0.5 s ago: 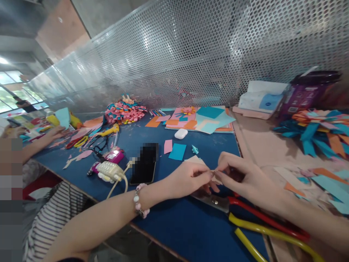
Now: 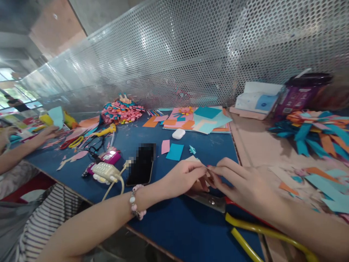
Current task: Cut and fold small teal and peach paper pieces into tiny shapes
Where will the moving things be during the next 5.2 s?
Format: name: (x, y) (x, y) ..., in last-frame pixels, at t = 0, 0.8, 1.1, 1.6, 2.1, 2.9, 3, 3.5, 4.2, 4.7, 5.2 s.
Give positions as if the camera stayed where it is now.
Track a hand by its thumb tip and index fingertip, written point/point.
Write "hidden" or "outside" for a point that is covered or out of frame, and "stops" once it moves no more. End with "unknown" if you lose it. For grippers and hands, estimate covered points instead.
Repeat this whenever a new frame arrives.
tiny folded peach paper shape: (208, 170) (210, 173) (214, 173) (207, 173) (202, 144) hidden hidden hidden (202, 147) stops
peach paper square: (192, 159) (192, 159) (192, 159) (192, 159) (192, 159) (200, 165) (200, 164) (203, 165) (208, 168) (211, 171) (208, 165)
left hand: (209, 168)/(211, 183) (212, 176)/(215, 187) (211, 175)/(212, 180) (208, 183)/(212, 189) (196, 166)/(189, 157) (197, 157)/(192, 153) (197, 157)/(193, 152) (197, 154)/(193, 154) (206, 168)/(203, 163) (206, 167)/(201, 168) (203, 161)/(201, 162)
right hand: (216, 173)/(212, 174) (217, 173)/(217, 180) (217, 171)/(219, 182) (210, 175)/(224, 188) (201, 140)/(210, 148) (214, 155)/(202, 147) (215, 159)/(202, 149) (209, 177)/(203, 157) (206, 174)/(211, 172) (205, 173)/(209, 172) (210, 163)/(209, 169)

